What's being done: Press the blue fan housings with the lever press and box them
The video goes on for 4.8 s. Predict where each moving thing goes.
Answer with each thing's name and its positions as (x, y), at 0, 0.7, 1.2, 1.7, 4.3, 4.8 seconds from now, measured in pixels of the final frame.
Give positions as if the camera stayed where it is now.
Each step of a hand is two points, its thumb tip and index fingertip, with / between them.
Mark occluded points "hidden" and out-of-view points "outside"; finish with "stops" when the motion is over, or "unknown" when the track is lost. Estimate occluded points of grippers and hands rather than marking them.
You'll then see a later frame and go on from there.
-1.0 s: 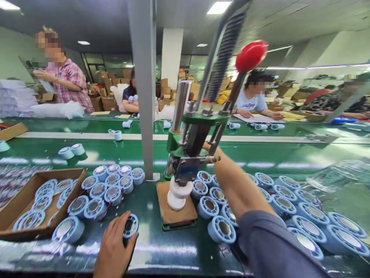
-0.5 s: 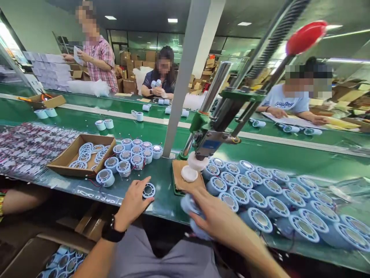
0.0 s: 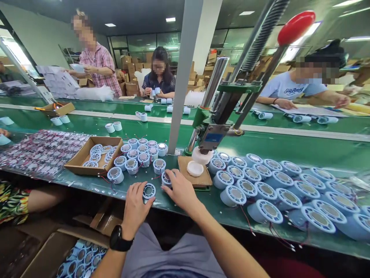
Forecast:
press lever with red knob: (272, 66) (272, 66) (272, 66) (264, 72) (264, 80) (264, 80)
blue fan housing: (168, 179) (186, 202) (184, 200) (189, 160) hidden hidden
blue slotted ring: (149, 192) (186, 197) (184, 197) (190, 157) hidden hidden
blue fan housing: hidden hidden hidden hidden (151, 171) (176, 196)
left hand: (151, 194)/(147, 182) (182, 203)/(187, 179) (183, 205)/(182, 187) (195, 164)/(192, 154) (99, 150)/(95, 149) (146, 182)/(153, 177)
right hand: (164, 187)/(165, 172) (187, 209)/(192, 188) (191, 211)/(187, 187) outside/(277, 23) (150, 177)/(148, 167) (176, 202)/(171, 193)

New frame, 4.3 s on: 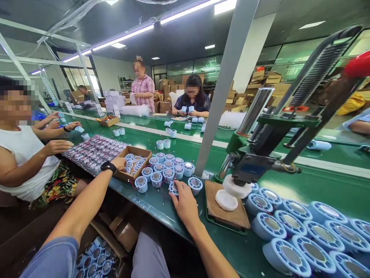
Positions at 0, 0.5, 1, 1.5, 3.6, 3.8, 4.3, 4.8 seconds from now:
blue fan housing: (174, 188) (199, 223) (203, 225) (203, 228) (184, 190) (187, 187) stops
blue slotted ring: hidden (176, 210) (181, 209) (204, 223) (183, 188) (188, 184) stops
left hand: (133, 157)/(130, 156) (168, 198)/(176, 194) (180, 218)/(184, 196) (202, 230)/(207, 199) (183, 196)/(184, 183) (184, 195)/(185, 181) (133, 163)/(137, 157) (134, 163)/(138, 161)
right hand: (173, 194)/(172, 184) (198, 232)/(193, 218) (203, 231)/(203, 213) (205, 236)/(210, 207) (360, 92)/outside (189, 137)/(184, 126) (179, 142)/(186, 141) unknown

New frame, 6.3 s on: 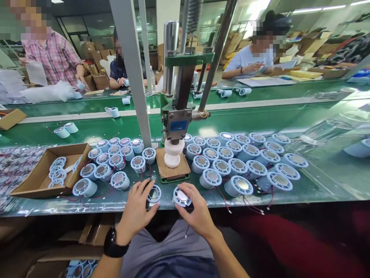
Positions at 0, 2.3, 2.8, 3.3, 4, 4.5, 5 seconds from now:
press lever with red knob: (217, 54) (213, 54) (219, 50) (226, 43) (212, 53) stops
blue fan housing: (182, 197) (173, 160) (170, 160) (169, 162) (156, 185) (148, 176) (148, 176)
blue slotted ring: (153, 194) (173, 154) (170, 155) (169, 157) (157, 182) (148, 174) (148, 174)
blue fan housing: (120, 181) (120, 181) (120, 181) (120, 181) (120, 181) (117, 181) (149, 200)
blue slotted ring: hidden hidden hidden hidden hidden (53, 186) (125, 197)
left hand: (153, 201)/(155, 182) (177, 158)/(176, 145) (169, 169)/(159, 143) (158, 196)/(163, 184) (61, 180)/(64, 173) (40, 187)/(41, 180) (122, 194)/(128, 186)
right hand: (178, 203)/(176, 188) outside unknown

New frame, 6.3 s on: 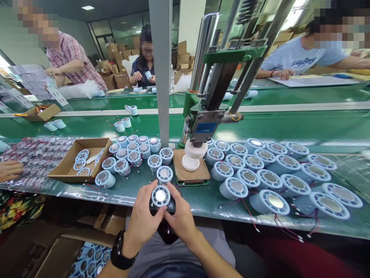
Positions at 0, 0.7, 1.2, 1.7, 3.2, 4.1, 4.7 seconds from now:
press lever with red knob: (263, 50) (256, 51) (346, 55) (309, 42) (263, 36) stops
blue fan housing: (161, 199) (178, 159) (191, 161) (191, 162) (146, 176) stops
blue slotted ring: (161, 195) (178, 156) (190, 157) (191, 157) (145, 172) stops
blue fan housing: hidden hidden hidden hidden (124, 192) (200, 197) (180, 205)
blue slotted ring: hidden hidden hidden hidden hidden (168, 201) (180, 201)
left hand: (159, 202)/(157, 181) (187, 165)/(181, 150) (200, 167)/(195, 145) (201, 164)/(187, 137) (72, 157)/(73, 156) (166, 208)/(172, 187) (175, 211)/(179, 185)

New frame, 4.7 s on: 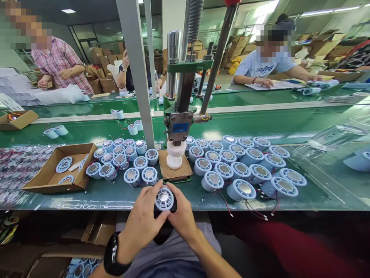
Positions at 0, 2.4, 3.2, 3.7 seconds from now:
press lever with red knob: (219, 54) (210, 67) (215, 52) (215, 52)
blue fan housing: (164, 202) (166, 194) (145, 186) (137, 183)
blue slotted ring: (164, 198) (168, 190) (145, 183) (137, 180)
left hand: (160, 208)/(161, 183) (166, 201)/(166, 175) (129, 195)/(130, 172) (129, 182)/(129, 172)
right hand: (168, 206)/(165, 185) outside (137, 197)/(134, 175) (134, 218)/(129, 186)

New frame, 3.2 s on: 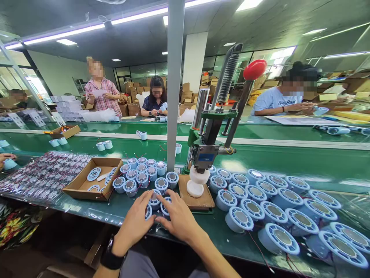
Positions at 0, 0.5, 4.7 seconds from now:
blue fan housing: (166, 207) (159, 202) hidden
blue slotted ring: (166, 204) (159, 199) hidden
left hand: (150, 213)/(153, 189) (153, 200)/(152, 189) (156, 215)/(158, 196)
right hand: (158, 218)/(156, 193) (154, 240)/(151, 204) (244, 178)/(242, 174)

